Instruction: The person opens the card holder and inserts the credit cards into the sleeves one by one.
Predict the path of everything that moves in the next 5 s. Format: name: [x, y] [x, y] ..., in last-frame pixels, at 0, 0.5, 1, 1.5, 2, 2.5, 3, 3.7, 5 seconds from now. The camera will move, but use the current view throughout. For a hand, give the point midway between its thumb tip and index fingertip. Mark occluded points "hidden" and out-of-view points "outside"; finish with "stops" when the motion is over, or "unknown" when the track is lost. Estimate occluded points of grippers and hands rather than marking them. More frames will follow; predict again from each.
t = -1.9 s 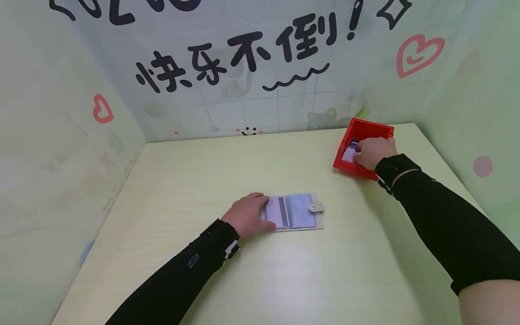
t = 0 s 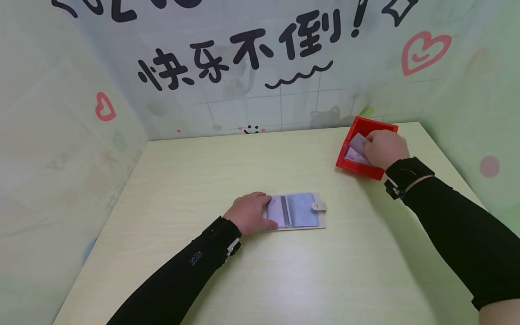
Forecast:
pink patterned credit card: [360, 145] [339, 158] [305, 198] [299, 207] [297, 208] [298, 209] [297, 209] [299, 211] [281, 210]
right hand: [357, 148] [334, 152] [303, 186] [296, 194] [295, 196] [295, 198] [294, 198] [294, 198] [285, 202]

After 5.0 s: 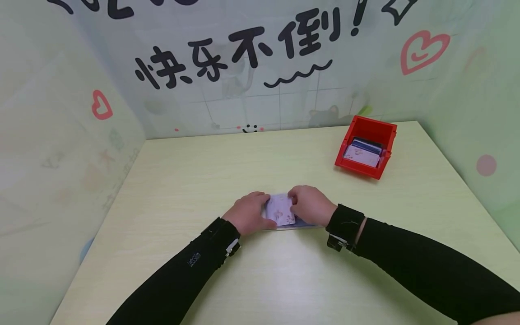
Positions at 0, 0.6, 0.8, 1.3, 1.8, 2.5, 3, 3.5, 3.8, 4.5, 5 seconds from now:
left hand: [270, 209] [269, 209] [269, 210] [270, 211] [269, 212] [267, 206] [278, 200] [286, 205] stops
right hand: [285, 201] [281, 207] [280, 207] [295, 197] [306, 208] [303, 209] [300, 202] [300, 201] [299, 201] [292, 209] [296, 212]

